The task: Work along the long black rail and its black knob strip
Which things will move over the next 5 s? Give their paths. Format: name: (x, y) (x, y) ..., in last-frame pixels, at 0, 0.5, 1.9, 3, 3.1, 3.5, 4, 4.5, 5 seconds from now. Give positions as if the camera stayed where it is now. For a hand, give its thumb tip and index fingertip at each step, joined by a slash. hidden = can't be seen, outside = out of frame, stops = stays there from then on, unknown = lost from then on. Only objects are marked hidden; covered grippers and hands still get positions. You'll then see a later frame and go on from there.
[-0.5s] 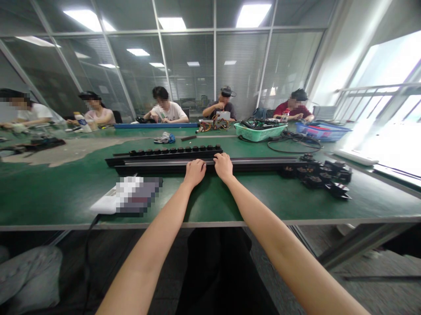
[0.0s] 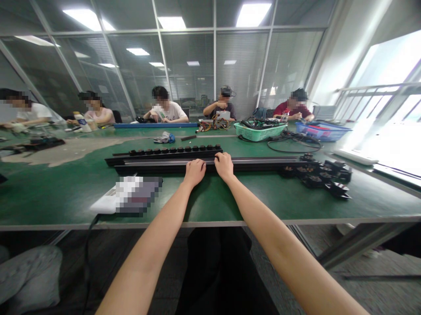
right hand: (217, 158)/(215, 156) (218, 158)/(215, 157) (221, 159)/(218, 159) (223, 158)/(220, 158) (224, 158)/(220, 158) (225, 158)/(222, 158) (227, 158)/(225, 158) (231, 158)/(228, 158) (233, 158)/(231, 158)

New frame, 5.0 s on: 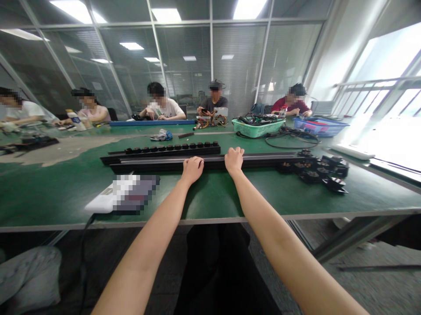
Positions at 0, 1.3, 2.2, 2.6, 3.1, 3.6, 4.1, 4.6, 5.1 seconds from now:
right hand: (230, 154)/(228, 154) (237, 154)/(234, 153) (246, 154)/(245, 151) (247, 154)/(244, 153) (245, 155)/(242, 156) (247, 154)/(244, 152) (249, 153)/(246, 154) (250, 153)/(247, 154) (254, 152)/(251, 154)

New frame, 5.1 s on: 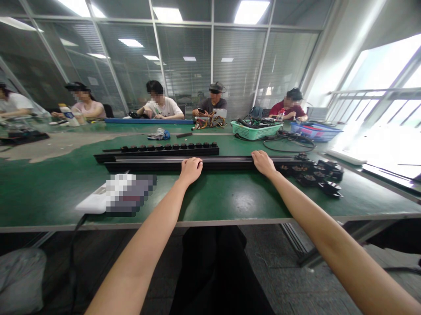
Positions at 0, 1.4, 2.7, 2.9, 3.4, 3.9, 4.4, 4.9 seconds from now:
right hand: (253, 154)/(250, 156) (261, 154)/(258, 156) (266, 155)/(263, 157) (267, 155)/(264, 157) (270, 155)/(266, 157) (274, 156)/(269, 157) (273, 156)/(270, 157) (271, 157)/(271, 157)

